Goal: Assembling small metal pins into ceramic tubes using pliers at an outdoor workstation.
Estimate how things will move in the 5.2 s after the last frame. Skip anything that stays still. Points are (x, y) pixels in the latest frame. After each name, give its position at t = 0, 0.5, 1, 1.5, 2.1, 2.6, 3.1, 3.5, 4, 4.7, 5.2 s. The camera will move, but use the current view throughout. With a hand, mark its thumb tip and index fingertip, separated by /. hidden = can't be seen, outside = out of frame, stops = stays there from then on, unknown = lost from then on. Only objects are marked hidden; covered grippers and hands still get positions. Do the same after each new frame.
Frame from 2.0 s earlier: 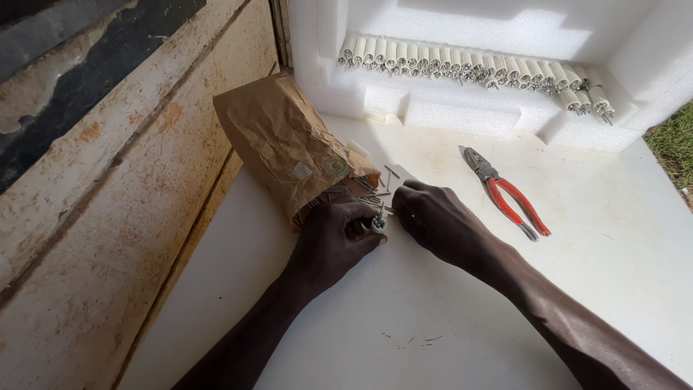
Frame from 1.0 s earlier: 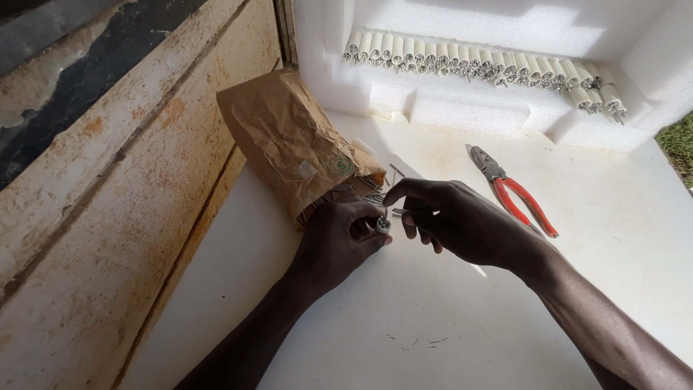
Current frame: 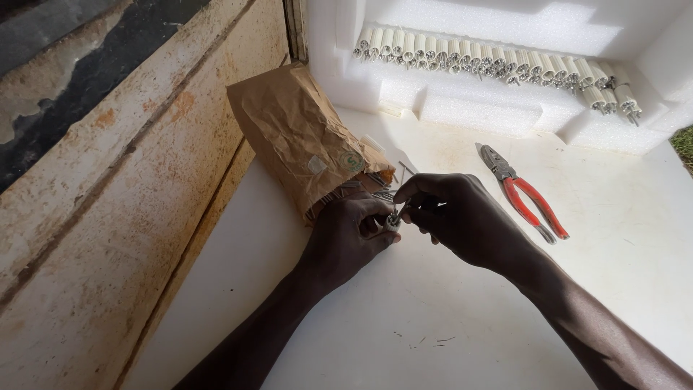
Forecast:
left hand: (393, 236)/(396, 213) (392, 237)/(396, 218) (393, 238)/(397, 220) (394, 237)/(396, 218) (395, 238)/(398, 215) (394, 239)/(399, 219) (392, 239)/(401, 216) (392, 239)/(402, 219) (404, 244)/(411, 218) stops
right hand: (412, 218)/(404, 213) (408, 216)/(393, 221) (419, 210)/(407, 205) (420, 211)/(405, 209) (411, 216)/(397, 216) (411, 216)/(397, 213) (423, 209)/(404, 202) (424, 206)/(415, 209) (420, 214)/(416, 211) (420, 216)/(406, 215) (416, 223)/(405, 226)

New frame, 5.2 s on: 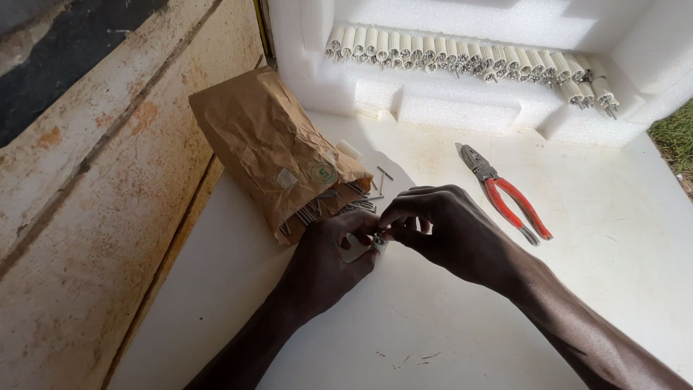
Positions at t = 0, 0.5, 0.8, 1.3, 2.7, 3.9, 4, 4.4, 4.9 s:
thin metal pin: hidden hidden hidden hidden (394, 234) (389, 231) (389, 231) (388, 233) (380, 237)
left hand: (371, 251)/(389, 227) (373, 254)/(385, 231) (371, 253)/(384, 234) (381, 254)/(383, 240) (381, 253)/(390, 233) (383, 252)/(390, 228) (382, 251)/(386, 230) (381, 251)/(382, 235) (383, 254)/(379, 245)
right hand: (394, 235)/(382, 239) (408, 218)/(393, 220) (424, 207)/(411, 199) (366, 205)/(389, 187) (414, 225)/(393, 244) (389, 229)/(401, 236) (400, 227)/(402, 233) (389, 233)/(416, 247) (393, 231)/(395, 249)

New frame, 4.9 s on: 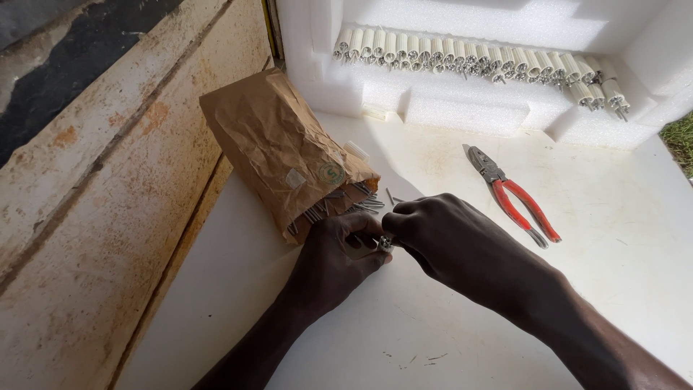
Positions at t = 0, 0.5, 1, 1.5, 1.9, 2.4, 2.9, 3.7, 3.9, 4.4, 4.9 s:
thin metal pin: (390, 239) (391, 233) (392, 236) (397, 245) (397, 236) (396, 231) (399, 230) (398, 235) (403, 229) (393, 237) (400, 240)
left hand: (393, 256)/(388, 248) (390, 255)/(395, 246) (391, 256)/(394, 228) (390, 258)/(391, 245) (388, 256)/(388, 245) (388, 253)/(388, 241) (386, 252)/(390, 241) (386, 255)/(388, 240) (387, 252)/(388, 239) (386, 255)/(383, 242) (386, 255)/(381, 241)
right hand: (403, 233)/(405, 252) (390, 228)/(395, 239) (390, 232)/(394, 243) (398, 245)/(394, 255) (402, 234)/(393, 235) (401, 229)/(393, 231) (407, 232)/(399, 234) (399, 241)/(392, 231) (411, 236)/(387, 214) (399, 241)/(392, 241) (412, 241)/(409, 242)

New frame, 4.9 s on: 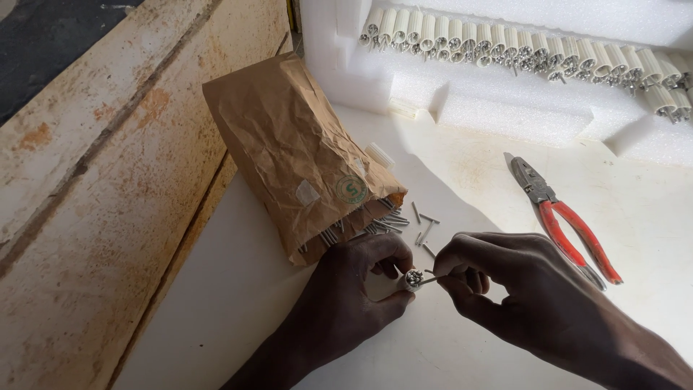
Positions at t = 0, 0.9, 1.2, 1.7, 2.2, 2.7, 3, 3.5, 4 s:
thin metal pin: (429, 281) (418, 281) (420, 279) (440, 249) (433, 273) (432, 280) (433, 285) (436, 289) (428, 290)
right hand: (443, 283)/(441, 287) (428, 292)/(423, 288) (423, 284)/(422, 287) (454, 254)/(430, 247) (440, 266)/(427, 273) (451, 282)/(428, 276) (440, 288)/(438, 284) (447, 289)/(453, 294) (429, 299)/(444, 296)

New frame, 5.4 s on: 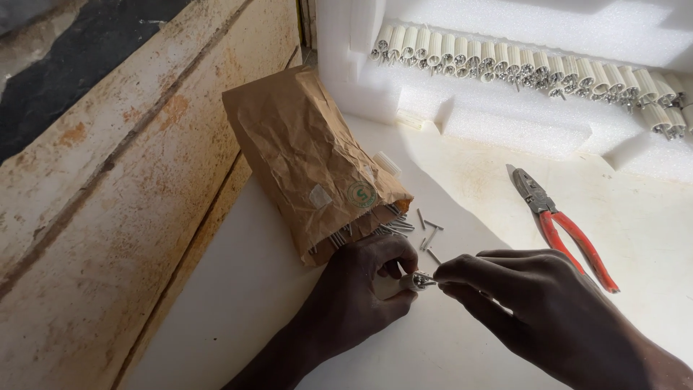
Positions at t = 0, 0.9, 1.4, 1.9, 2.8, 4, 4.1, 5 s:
red-handled pliers: (556, 223) (556, 223) (556, 223) (556, 223) (570, 246) (481, 302) (482, 300) (490, 294)
white ceramic tube with pins: (415, 282) (415, 280) (412, 279) (408, 277) (407, 268) stops
thin metal pin: (431, 282) (425, 278) hidden hidden hidden (417, 252) stops
left hand: (411, 291)/(410, 281) (413, 294)/(407, 280) (411, 290)/(407, 281) (411, 290)/(404, 277) (411, 289)/(412, 269) (415, 286)/(396, 273) stops
right hand: (447, 295)/(432, 283) (428, 294)/(432, 284) (418, 286)/(418, 274) (427, 282)/(413, 276) (558, 238)/(552, 229) (483, 324)/(471, 263) (481, 319)/(475, 260) (494, 316)/(483, 254)

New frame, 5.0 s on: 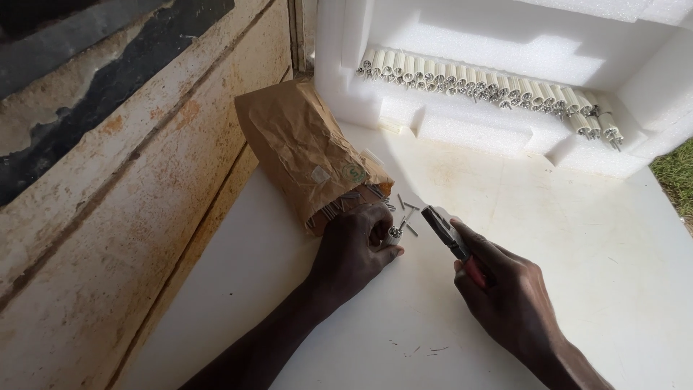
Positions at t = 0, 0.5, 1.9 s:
right hand: (465, 270)/(455, 221) (473, 278)/(454, 225) (464, 274)/(443, 234)

